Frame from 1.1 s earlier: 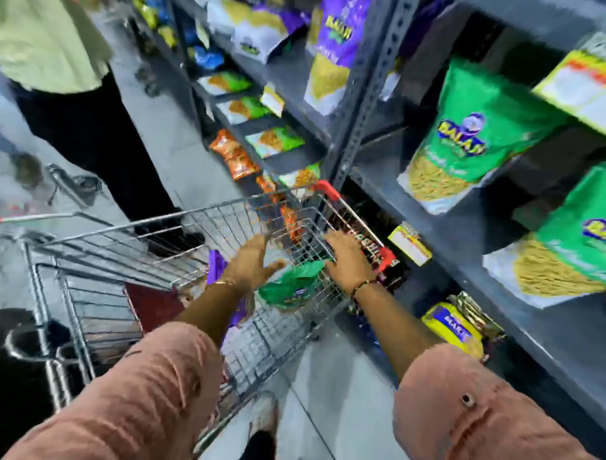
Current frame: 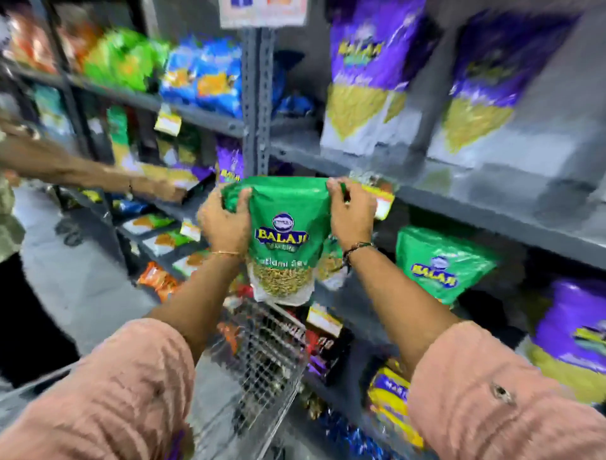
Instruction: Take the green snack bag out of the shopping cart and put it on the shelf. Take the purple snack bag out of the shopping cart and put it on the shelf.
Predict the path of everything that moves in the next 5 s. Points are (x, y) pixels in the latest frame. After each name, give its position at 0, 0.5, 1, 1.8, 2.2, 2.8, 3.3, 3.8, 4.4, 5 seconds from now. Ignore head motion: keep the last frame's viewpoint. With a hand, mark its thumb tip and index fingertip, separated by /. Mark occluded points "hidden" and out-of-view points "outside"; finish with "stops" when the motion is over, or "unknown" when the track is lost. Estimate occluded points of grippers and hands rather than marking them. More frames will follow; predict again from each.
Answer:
green Balaji Ratlami Sev snack bag: (282, 239) (552, 112) outside outside outside outside stops
purple Balaji Aloo Sev snack bag: (179, 444) (179, 444) (179, 444) (179, 444) (179, 444) (179, 444) (179, 444) (179, 444) (162, 438) (225, 256)
left hand: (246, 189)/(238, 192) outside outside outside outside outside/(587, 100) (251, 249)/(224, 219) (152, 433)/(107, 442) outside (246, 319)/(210, 280)
right hand: (330, 182)/(327, 193) outside outside outside outside outside (286, 249)/(290, 210) (180, 413)/(170, 384) (174, 422)/(179, 416) (247, 233)/(249, 232)

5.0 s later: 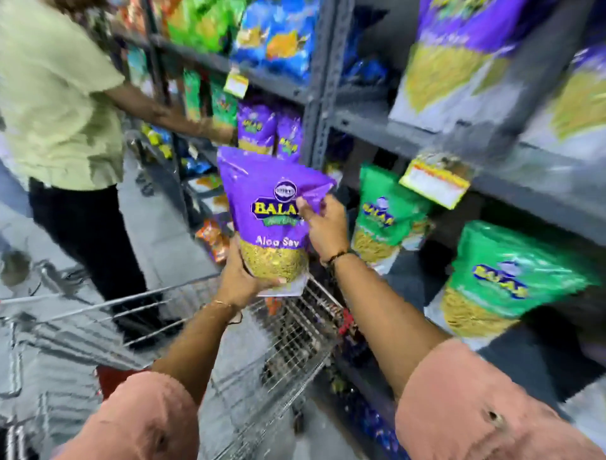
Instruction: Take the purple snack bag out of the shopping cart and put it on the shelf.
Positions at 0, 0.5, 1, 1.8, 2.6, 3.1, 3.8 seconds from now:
purple Balaji Aloo Sev snack bag: (274, 222) (557, 78) outside outside outside stops
left hand: (285, 286)/(257, 243) (502, 185)/(488, 120) (560, 153)/(562, 107) (548, 158)/(548, 116) (448, 117)/(401, 70) outside/(574, 16) outside
right hand: (298, 201)/(300, 201) outside outside (553, 160)/(597, 132) (538, 150)/outside outside unknown

